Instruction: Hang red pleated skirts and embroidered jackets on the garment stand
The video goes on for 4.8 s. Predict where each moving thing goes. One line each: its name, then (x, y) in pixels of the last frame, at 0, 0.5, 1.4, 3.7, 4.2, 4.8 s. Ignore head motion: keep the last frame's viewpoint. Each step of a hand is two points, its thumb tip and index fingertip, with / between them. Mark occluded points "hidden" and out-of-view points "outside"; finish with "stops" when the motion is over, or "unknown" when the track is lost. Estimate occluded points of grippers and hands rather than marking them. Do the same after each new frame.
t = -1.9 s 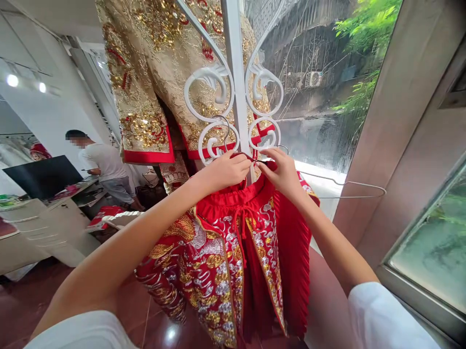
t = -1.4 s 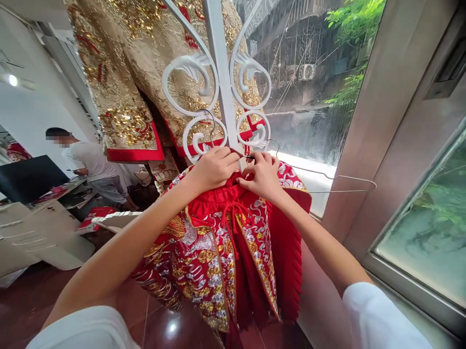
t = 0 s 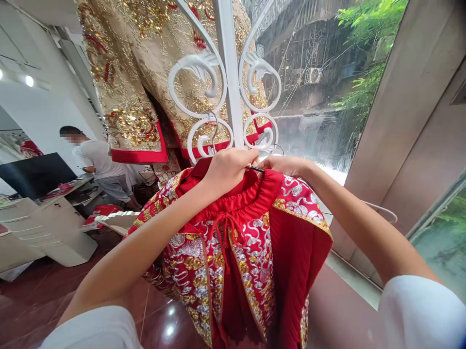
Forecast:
red embroidered jacket: (157, 247) (157, 247) (157, 247) hidden (290, 225) (298, 190)
red pleated skirt: (244, 252) (242, 255) (241, 251) (266, 298) (283, 278) (237, 260)
dark red hanger: (211, 163) (217, 160) (218, 155) (217, 170) stops
left hand: (243, 163)/(251, 161) (258, 160)/(257, 157) (260, 151)/(264, 153) (270, 206)/(266, 210) (282, 174)/(278, 175) (286, 214)/(282, 193)
right hand: (263, 185)/(266, 185) (264, 165)/(262, 167) (262, 170)/(266, 180) unknown

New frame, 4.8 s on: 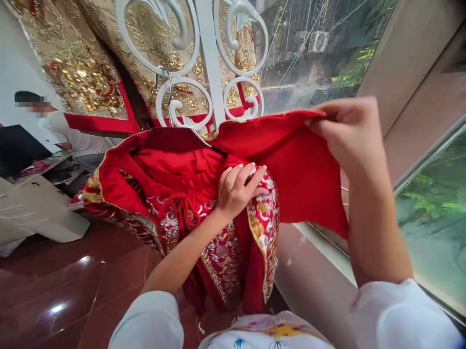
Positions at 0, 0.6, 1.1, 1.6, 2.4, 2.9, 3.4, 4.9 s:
red embroidered jacket: (269, 165) (171, 211) (205, 206) (198, 213) (210, 218) (221, 211) (211, 206) (203, 228)
red pleated skirt: (211, 233) (212, 227) (220, 227) (210, 253) (227, 291) stops
left hand: (262, 190)/(260, 170) (265, 178)/(262, 169) (253, 171)/(255, 159) (231, 193)/(234, 186) unknown
right hand: (309, 124)/(298, 126) (262, 215)/(278, 172) (339, 189)/(324, 172) (254, 234)/(244, 216) (258, 159)/(247, 172) (286, 140)/(283, 160) (275, 190)/(270, 176) unknown

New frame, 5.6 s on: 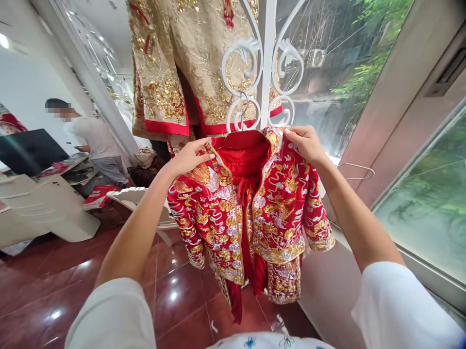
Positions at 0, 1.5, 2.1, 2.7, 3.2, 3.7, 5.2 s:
red embroidered jacket: (248, 208) (250, 216) (251, 220) (251, 212) (244, 208) (240, 202) (244, 199)
left hand: (215, 158)/(216, 146) (220, 149)/(217, 160) (221, 150)/(220, 147) (216, 141)/(215, 147) (221, 156)/(210, 154) (236, 218)/(236, 225) unknown
right hand: (284, 133)/(283, 144) (278, 146)/(269, 149) (268, 149)/(265, 143) (273, 135)/(270, 146) (272, 144)/(273, 143) (273, 208)/(275, 216) (256, 234)/(256, 238)

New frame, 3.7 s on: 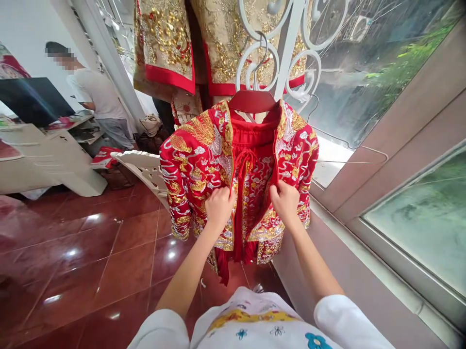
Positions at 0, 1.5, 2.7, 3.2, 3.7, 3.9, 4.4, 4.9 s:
red embroidered jacket: (239, 174) (244, 174) (241, 163) (242, 162) (242, 163) (239, 164) stops
right hand: (273, 186)/(273, 194) (250, 209)/(250, 213) (255, 240)/(251, 240) (252, 246)/(254, 245) (250, 250)/(253, 249) stops

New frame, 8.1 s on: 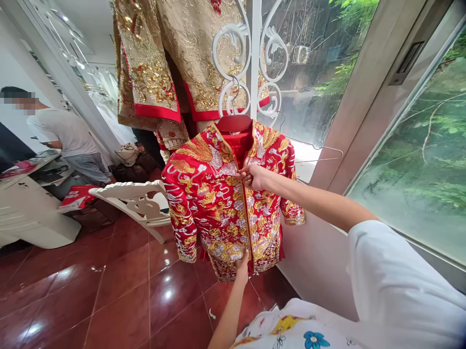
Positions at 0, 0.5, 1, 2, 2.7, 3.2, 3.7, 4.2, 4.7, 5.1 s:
red embroidered jacket: (233, 204) (234, 193) (231, 194) (240, 188) (244, 182) (245, 185) (243, 186) (243, 187) (244, 188) (245, 180)
red pleated skirt: (244, 269) (244, 269) (244, 269) (244, 269) (258, 251) (263, 249) stops
dark red hanger: (234, 123) (234, 123) (234, 123) (234, 123) (236, 104) (241, 112) stops
right hand: (239, 172)/(237, 172) (237, 145)/(233, 142) (236, 158)/(232, 162) unknown

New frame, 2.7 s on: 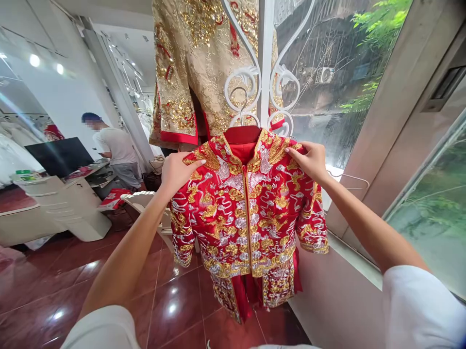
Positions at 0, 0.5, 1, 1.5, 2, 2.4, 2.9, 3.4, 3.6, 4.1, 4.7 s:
red embroidered jacket: (248, 208) (249, 212) (247, 212) (245, 214) (248, 215) (249, 206) (245, 216) (246, 214) (249, 199) (265, 290) (257, 277)
red pleated skirt: (255, 293) (255, 296) (255, 296) (255, 296) (255, 296) (255, 296) (255, 296) (255, 296) (257, 298) (260, 326) (262, 338)
dark red hanger: (242, 135) (242, 146) (242, 146) (242, 146) (242, 146) (242, 146) (242, 146) (242, 146) (251, 124) (264, 244) (255, 235)
left hand: (204, 160)/(196, 161) (209, 144)/(208, 164) (224, 145)/(217, 150) (224, 144)/(214, 151) (221, 120)/(221, 132) (224, 137)/(221, 149) (221, 152)/(212, 161) (203, 167)/(193, 175) (202, 150)/(192, 159) (236, 255)/(228, 264) (231, 244)/(228, 246)
right hand: (287, 148)/(307, 156) (284, 150)/(294, 162) (257, 141)/(265, 143) (258, 138)/(263, 145) (263, 115)/(259, 121) (262, 137)/(271, 144) (267, 153)/(268, 159) (279, 157)/(288, 163) (293, 142)/(305, 149) (300, 258)/(304, 265) (284, 249)/(286, 248)

